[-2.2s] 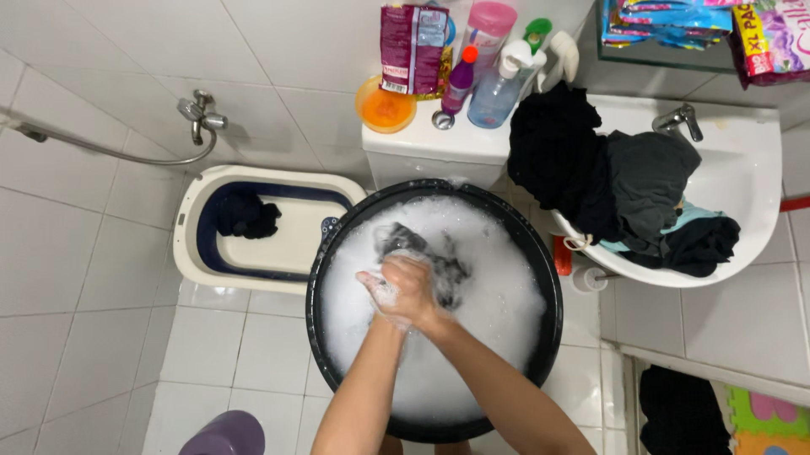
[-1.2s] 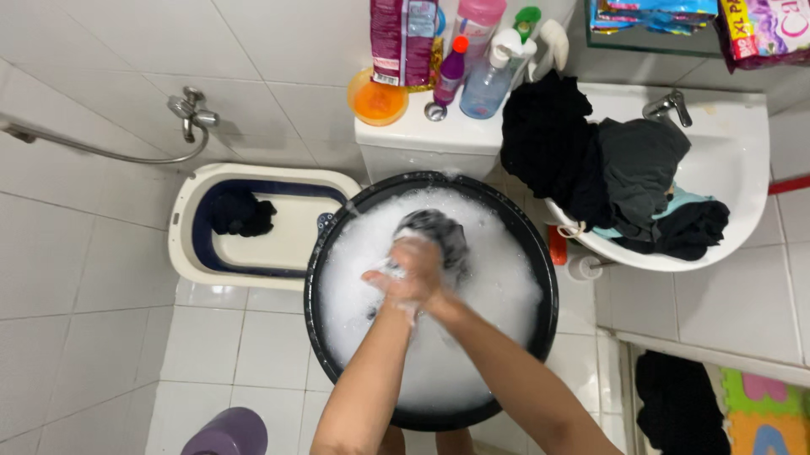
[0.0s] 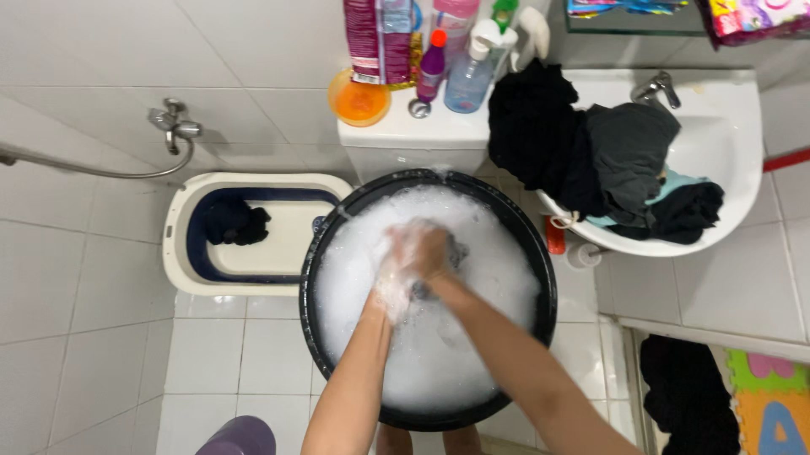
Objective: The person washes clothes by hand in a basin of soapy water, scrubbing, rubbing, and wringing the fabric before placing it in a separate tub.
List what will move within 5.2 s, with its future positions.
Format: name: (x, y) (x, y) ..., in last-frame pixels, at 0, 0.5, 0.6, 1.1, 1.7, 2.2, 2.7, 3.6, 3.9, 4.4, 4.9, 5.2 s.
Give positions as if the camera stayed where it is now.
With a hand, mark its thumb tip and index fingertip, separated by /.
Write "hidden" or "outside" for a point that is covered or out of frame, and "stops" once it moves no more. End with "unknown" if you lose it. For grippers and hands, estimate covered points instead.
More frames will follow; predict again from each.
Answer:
dark gray garment: (434, 257) (414, 252) (406, 253) (417, 278) (441, 244) (434, 266) (428, 254) (420, 282) (409, 269) (400, 253) (410, 244) (406, 261)
left hand: (375, 234)/(413, 230) (432, 260)/(423, 261) (443, 272)/(432, 269) (381, 312)/(376, 326) (400, 232)/(414, 223) (414, 225)/(427, 238) (414, 283)/(399, 279) (405, 223)/(425, 229) (407, 215)/(418, 238) (371, 228)/(394, 232) (390, 234)/(404, 247) (392, 212)/(407, 237)
right hand: (390, 228)/(397, 226) (423, 220)/(426, 211) (407, 241)/(417, 244) (439, 245)/(475, 242) (387, 229)/(398, 245) (428, 210)/(436, 210) (436, 192)/(452, 216) (397, 238)/(409, 250) (408, 227)/(411, 234) (409, 228)/(436, 239) (379, 232)/(394, 250) (391, 232)/(403, 238)

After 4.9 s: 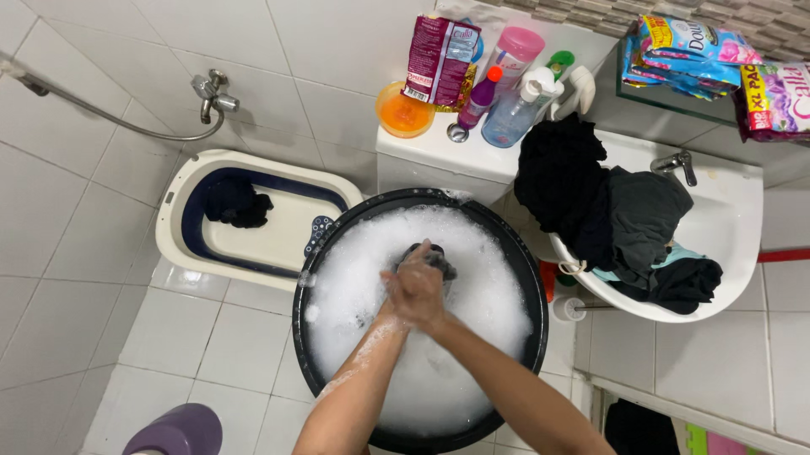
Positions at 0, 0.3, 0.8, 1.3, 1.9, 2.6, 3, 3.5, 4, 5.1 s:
dark gray garment: (430, 263) (426, 278) (437, 267) (432, 267) (424, 274) (419, 284) (428, 276) (423, 300) (414, 282) (419, 292)
left hand: (409, 250)/(421, 264) (418, 228)/(427, 255) (380, 253)/(377, 277) (398, 251)/(427, 266) (414, 227)/(414, 256) (393, 257)/(410, 259) (397, 273)/(414, 255) (420, 252)/(420, 267) (365, 248)/(394, 257) (404, 271)/(403, 284)
right hand: (405, 245)/(416, 265) (422, 247)/(430, 256) (494, 210)/(496, 225) (401, 266)/(396, 270) (417, 253)/(420, 252) (421, 288)/(436, 292) (411, 258)/(410, 267) (419, 270)/(436, 289) (446, 271)/(452, 269) (441, 256)/(458, 279)

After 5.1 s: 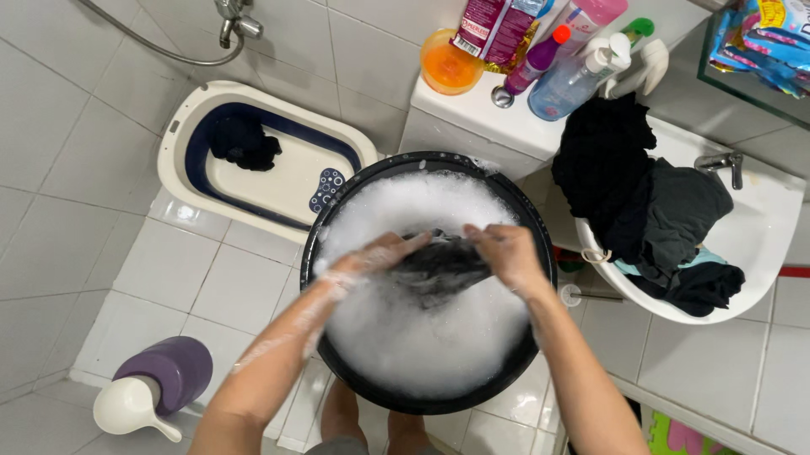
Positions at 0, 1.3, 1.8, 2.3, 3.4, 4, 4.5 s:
dark gray garment: (440, 265) (435, 262) (441, 246) (420, 257) (432, 277) (405, 250) (433, 261)
left hand: (429, 241)/(422, 254) (429, 246)/(456, 249) (428, 246)/(452, 241) (407, 229)/(431, 228) (424, 261)/(443, 262) (384, 220)/(403, 216) (438, 244)/(454, 247)
right hand: (471, 231)/(484, 257) (414, 239)/(416, 212) (428, 247)/(434, 227) (480, 250)/(461, 256) (449, 238)/(457, 214) (457, 260)/(458, 245) (464, 221)/(473, 209)

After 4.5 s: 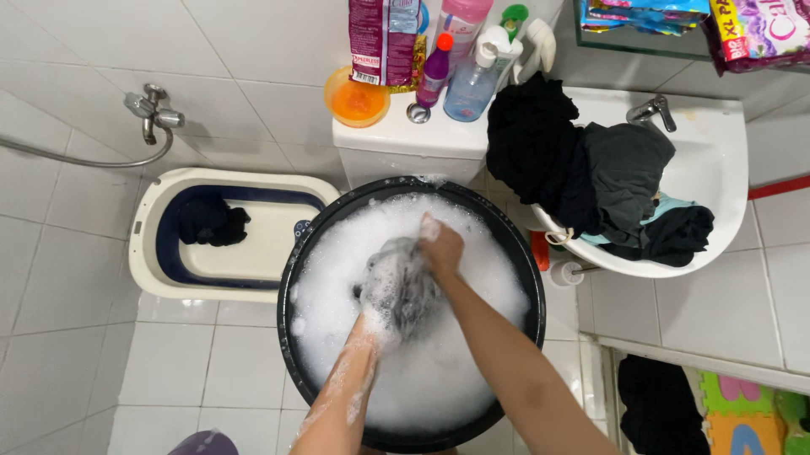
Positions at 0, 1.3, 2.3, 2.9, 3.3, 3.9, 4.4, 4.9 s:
dark gray garment: (401, 287) (418, 261) (404, 286) (406, 283) (396, 265) (407, 253) (388, 240) (388, 266)
left hand: (396, 270)/(413, 269) (403, 238)/(418, 238) (392, 256)/(404, 257) (373, 232)/(377, 233) (367, 247)/(381, 243) (452, 231)/(447, 244) (313, 249)/(330, 253) (343, 246)/(368, 239)
right hand: (423, 239)/(429, 225) (437, 272)/(443, 238) (403, 235)/(411, 242) (428, 263)/(428, 253) (362, 292)/(375, 258) (418, 291)/(443, 235) (403, 231)/(407, 220) (436, 266)/(431, 249)

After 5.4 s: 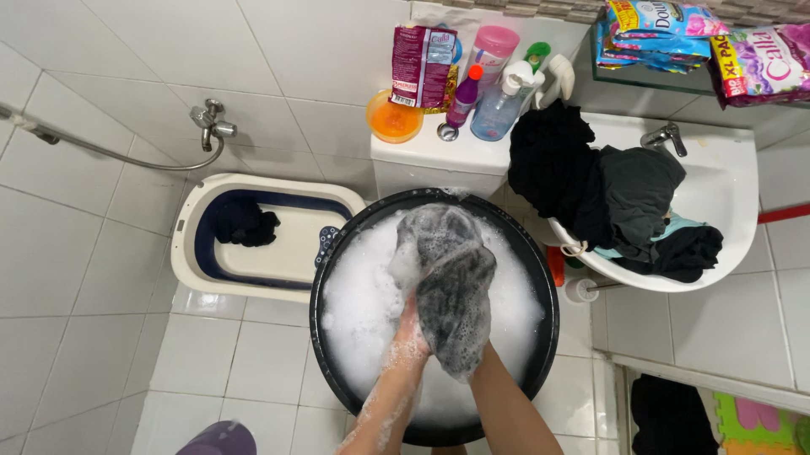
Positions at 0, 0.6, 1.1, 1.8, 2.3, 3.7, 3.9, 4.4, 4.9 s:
dark gray garment: (449, 288) (413, 286) (436, 289) (455, 304) (421, 280) (498, 289) (509, 272) (505, 291) (470, 266)
left hand: (434, 276)/(448, 265) (372, 257)/(410, 255) (390, 263)/(411, 259) (429, 262)/(458, 265) (387, 248)/(423, 247) (513, 336)/(516, 288) (524, 329)/(537, 284) (511, 331)/(534, 287) (470, 260)/(455, 229)
right hand: (451, 274)/(432, 261) (433, 277)/(428, 263) (481, 262)/(450, 264) (472, 266)/(450, 258) (437, 252)/(430, 243) (465, 239)/(446, 254) (470, 227)/(453, 243) (472, 230)/(456, 244) (498, 227)/(478, 232)

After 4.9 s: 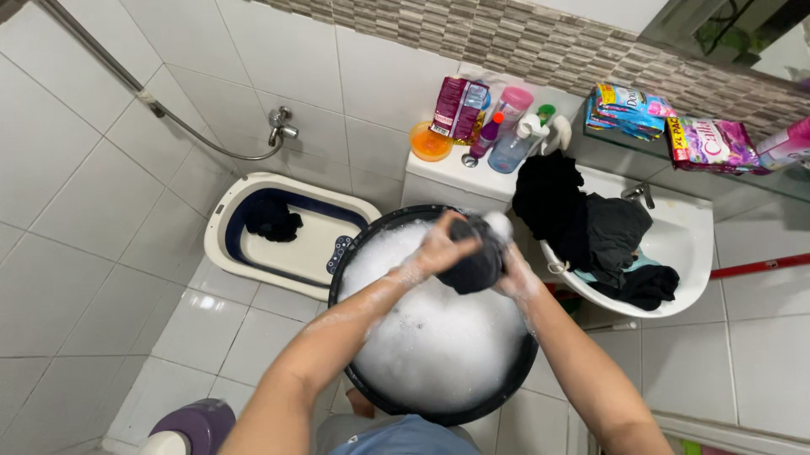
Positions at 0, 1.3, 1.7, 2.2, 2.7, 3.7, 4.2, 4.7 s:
dark gray garment: (472, 254) (275, 238) (217, 205) (268, 213) stops
left hand: (474, 242)/(465, 223) (231, 252)/(247, 262) (255, 276)/(267, 277) (362, 295)/(365, 297) (396, 323)/(397, 321) (366, 261)/(357, 231) (381, 207)/(370, 179) (460, 268)/(459, 237)
right hand: (496, 234)/(480, 237) (253, 210)/(251, 216) (232, 202)/(242, 209) (416, 309)/(445, 304) (409, 306)/(418, 294) (379, 258)/(381, 229) (393, 210)/(407, 185) (480, 263)/(494, 247)

